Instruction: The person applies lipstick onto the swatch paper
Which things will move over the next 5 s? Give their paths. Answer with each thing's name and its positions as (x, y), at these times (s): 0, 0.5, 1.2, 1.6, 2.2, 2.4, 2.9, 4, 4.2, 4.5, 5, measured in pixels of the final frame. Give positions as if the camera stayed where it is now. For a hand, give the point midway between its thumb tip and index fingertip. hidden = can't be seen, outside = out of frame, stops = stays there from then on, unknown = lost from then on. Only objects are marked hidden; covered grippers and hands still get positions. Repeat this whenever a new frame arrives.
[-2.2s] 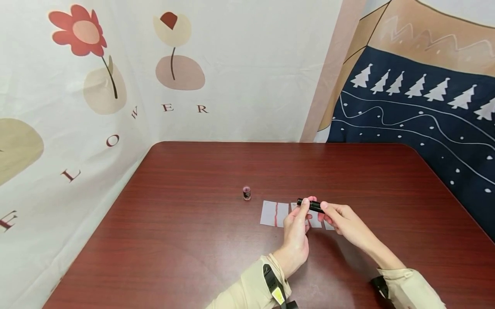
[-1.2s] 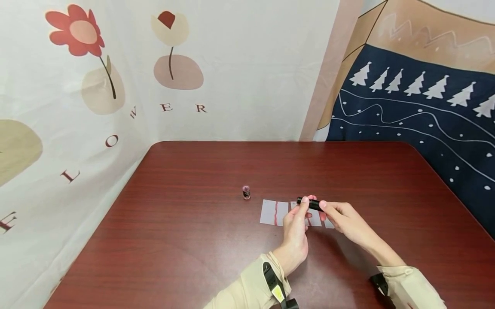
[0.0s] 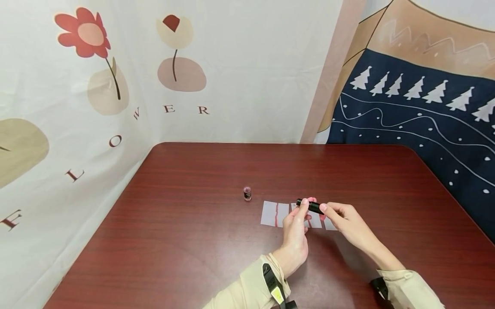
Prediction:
black lipstick tube: (311, 206) (310, 206) (318, 204) (319, 209) (325, 213) (325, 212) (324, 212) (315, 214) stops
clear and black lipstick cap: (247, 194) (247, 194) (247, 194) (247, 194) (248, 193) (247, 193) (247, 192) (274, 210) (279, 211) (286, 211) (291, 213)
left hand: (305, 200) (304, 201) (252, 192) (231, 189) (242, 196) (243, 196) (243, 196) (268, 212) (272, 213) (279, 214) (285, 215)

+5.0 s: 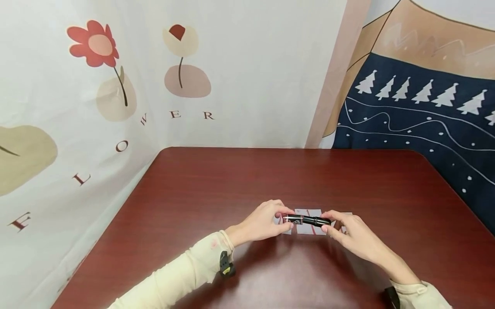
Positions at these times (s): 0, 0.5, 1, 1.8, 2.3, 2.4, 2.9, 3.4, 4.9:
black lipstick tube: (317, 221) (316, 222) (316, 224) (318, 221) (318, 203) (314, 200) (303, 192) (307, 198) (305, 200)
clear and black lipstick cap: (293, 219) (296, 220) (301, 222) (304, 220) (307, 198) (306, 192) (303, 181) (307, 187) (306, 191)
left hand: (287, 221) (290, 222) (294, 225) (300, 225) (300, 200) (298, 194) (298, 185) (302, 191) (293, 185)
right hand: (314, 225) (312, 226) (309, 227) (311, 224) (314, 206) (318, 203) (323, 213) (328, 213) (335, 212)

